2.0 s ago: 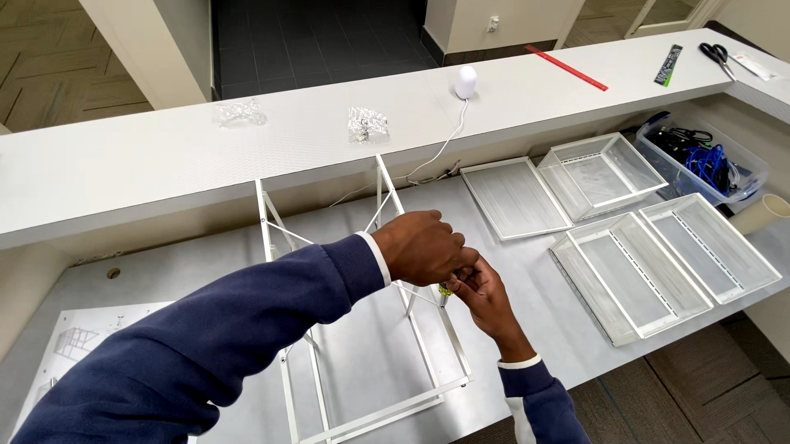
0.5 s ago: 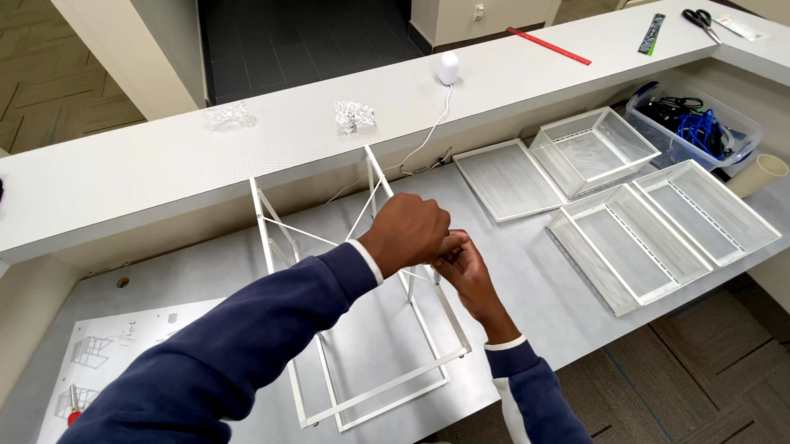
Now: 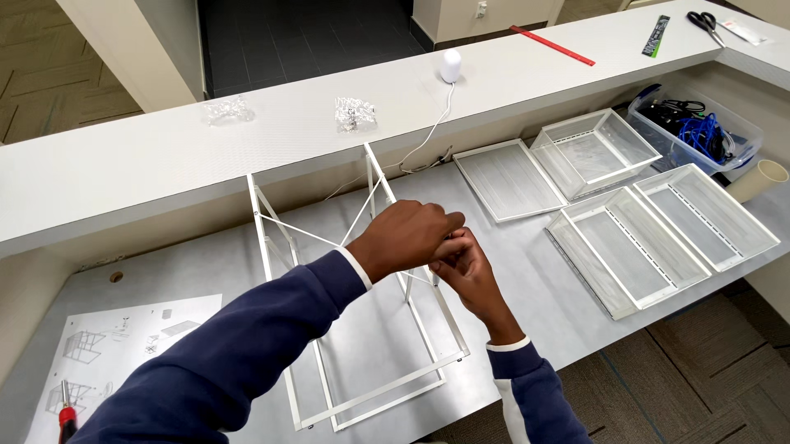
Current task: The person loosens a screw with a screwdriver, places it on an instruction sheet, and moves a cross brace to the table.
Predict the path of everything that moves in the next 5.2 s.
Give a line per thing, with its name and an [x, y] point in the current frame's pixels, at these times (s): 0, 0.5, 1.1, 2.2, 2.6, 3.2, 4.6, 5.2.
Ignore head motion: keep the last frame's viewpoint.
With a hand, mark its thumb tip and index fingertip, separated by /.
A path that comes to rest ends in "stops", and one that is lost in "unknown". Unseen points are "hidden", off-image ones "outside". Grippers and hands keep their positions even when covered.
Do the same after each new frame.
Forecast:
left hand: [467, 247]/[445, 235] [455, 233]/[434, 232] [442, 247]/[450, 236] [457, 255]/[436, 234] [451, 259]/[454, 233] [459, 260]/[449, 234] [441, 266]/[459, 233] [456, 268]/[456, 236]
right hand: [435, 262]/[442, 238] [424, 263]/[432, 240] [436, 259]/[437, 235] [434, 270]/[446, 237] [438, 267]/[447, 234] [435, 267]/[450, 243] [441, 259]/[438, 239] [450, 274]/[447, 246]

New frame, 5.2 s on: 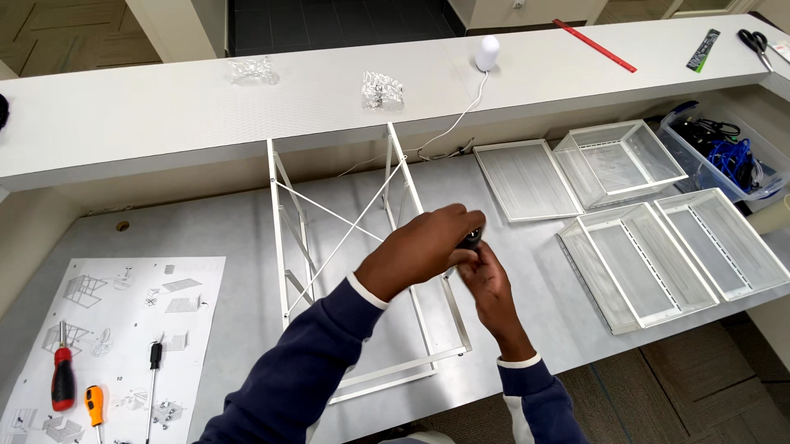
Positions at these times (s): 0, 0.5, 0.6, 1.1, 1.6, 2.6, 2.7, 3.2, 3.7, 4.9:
black and yellow screwdriver: [470, 241] [478, 242] [478, 245] [478, 239] [477, 243] [470, 242] [451, 244] [340, 289] [308, 319] [326, 260]
small metal screw: hidden [444, 278] [444, 278] [446, 277] [446, 278] hidden hidden [178, 419] hidden hidden
left hand: [474, 262]/[478, 230] [453, 241]/[454, 229] [440, 256]/[443, 253] [441, 274]/[439, 274] [447, 279]/[444, 273] [375, 275]/[373, 269] [328, 278]/[327, 273] [193, 395]/[195, 395] [174, 428]/[174, 430] [217, 337]/[210, 334]
right hand: [463, 268]/[463, 239] [473, 258]/[476, 227] [465, 256]/[472, 228] [479, 251]/[483, 223] [483, 257]/[486, 227] [484, 248]/[483, 221] [465, 251]/[463, 224] [346, 294]/[345, 265] [312, 324]/[313, 293] [327, 267]/[338, 238]

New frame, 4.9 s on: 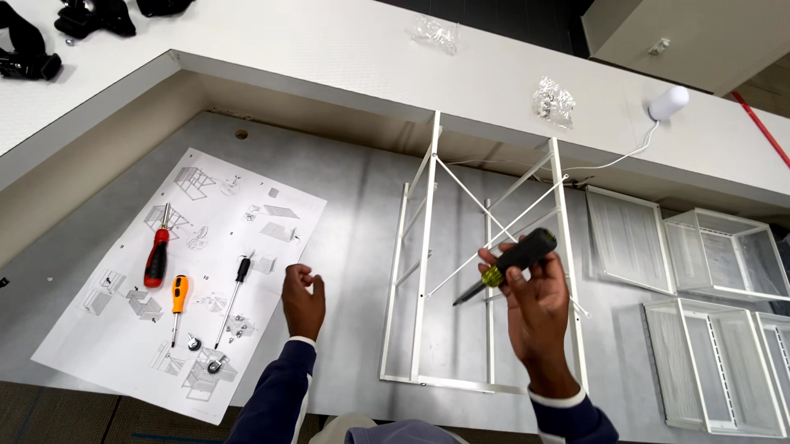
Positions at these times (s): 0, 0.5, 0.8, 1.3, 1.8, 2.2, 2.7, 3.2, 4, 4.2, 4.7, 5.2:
black and yellow screwdriver: [507, 264] [515, 135] [485, 111] [475, 115] [473, 110] [461, 100] [462, 115] [463, 117] [455, 124] [464, 113] [471, 110] [475, 108]
left hand: [315, 277]/[310, 272] [394, 230]/[391, 223] [409, 226]/[405, 219] [409, 224]/[407, 218] [410, 227]/[408, 221] [484, 104]/[481, 64] [473, 108]/[468, 88] [482, 107]/[468, 87] [467, 100]/[459, 89] [475, 106]/[488, 91] [481, 97]/[492, 92] [474, 102]/[493, 70]
right hand: [513, 272]/[524, 246] [509, 136]/[543, 118] [476, 109]/[502, 93] [467, 114]/[490, 96] [464, 112]/[486, 95] [453, 122]/[456, 110] [463, 119]/[450, 104] [462, 119]/[452, 102] [435, 131]/[441, 112] [445, 125]/[442, 114] [446, 124]/[442, 116] [450, 121]/[448, 116]

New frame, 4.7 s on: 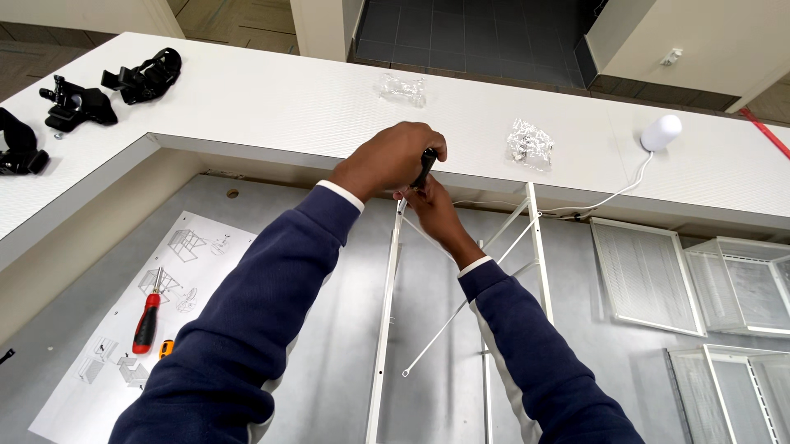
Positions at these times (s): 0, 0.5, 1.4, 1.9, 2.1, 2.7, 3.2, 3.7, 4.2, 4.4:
left hand: [423, 164]/[435, 157] [417, 169]/[433, 136] [428, 181]/[414, 155] [425, 186]/[440, 168] [410, 174]/[431, 166] [426, 181]/[424, 162] [412, 182]/[435, 166] [418, 182]/[409, 160] [410, 192]/[431, 161] [418, 185]/[405, 157]

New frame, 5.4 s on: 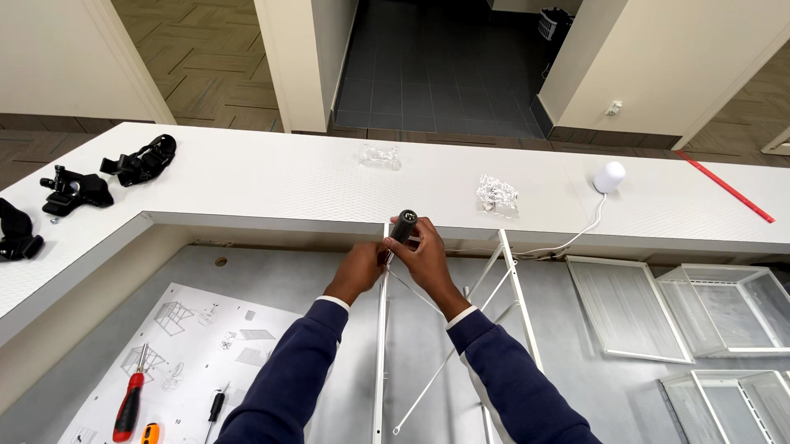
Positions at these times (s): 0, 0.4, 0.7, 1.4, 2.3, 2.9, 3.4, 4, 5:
black and yellow screwdriver: [400, 232] [402, 231] [400, 230] [411, 228] [354, 351] outside outside outside outside
left hand: [383, 265]/[385, 256] [384, 266]/[385, 264] [385, 264]/[382, 261] [388, 254]/[381, 251] [307, 404]/[306, 403] outside outside [322, 408]/[323, 400] [459, 333]/[466, 331]
right hand: [383, 240]/[392, 220] [391, 239]/[406, 215] [388, 236]/[406, 218] [408, 235]/[424, 204] [356, 356]/[369, 321] outside outside outside outside

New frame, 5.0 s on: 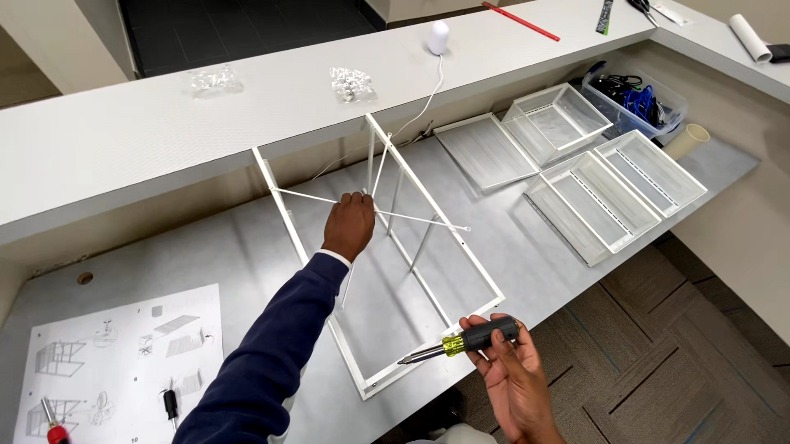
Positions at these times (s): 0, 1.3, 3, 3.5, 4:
black and yellow screwdriver: [464, 340] [708, 327] hidden hidden [622, 333]
white X-shaped cross brace: [368, 208] [560, 176] [485, 155] [490, 151] [490, 151]
left hand: [359, 212]/[365, 209] [565, 183]/[553, 178] [485, 157]/[480, 155] [492, 168]/[485, 153] [539, 249]/[538, 240]
right hand: [496, 335]/[494, 321] [754, 336]/[742, 330] unknown

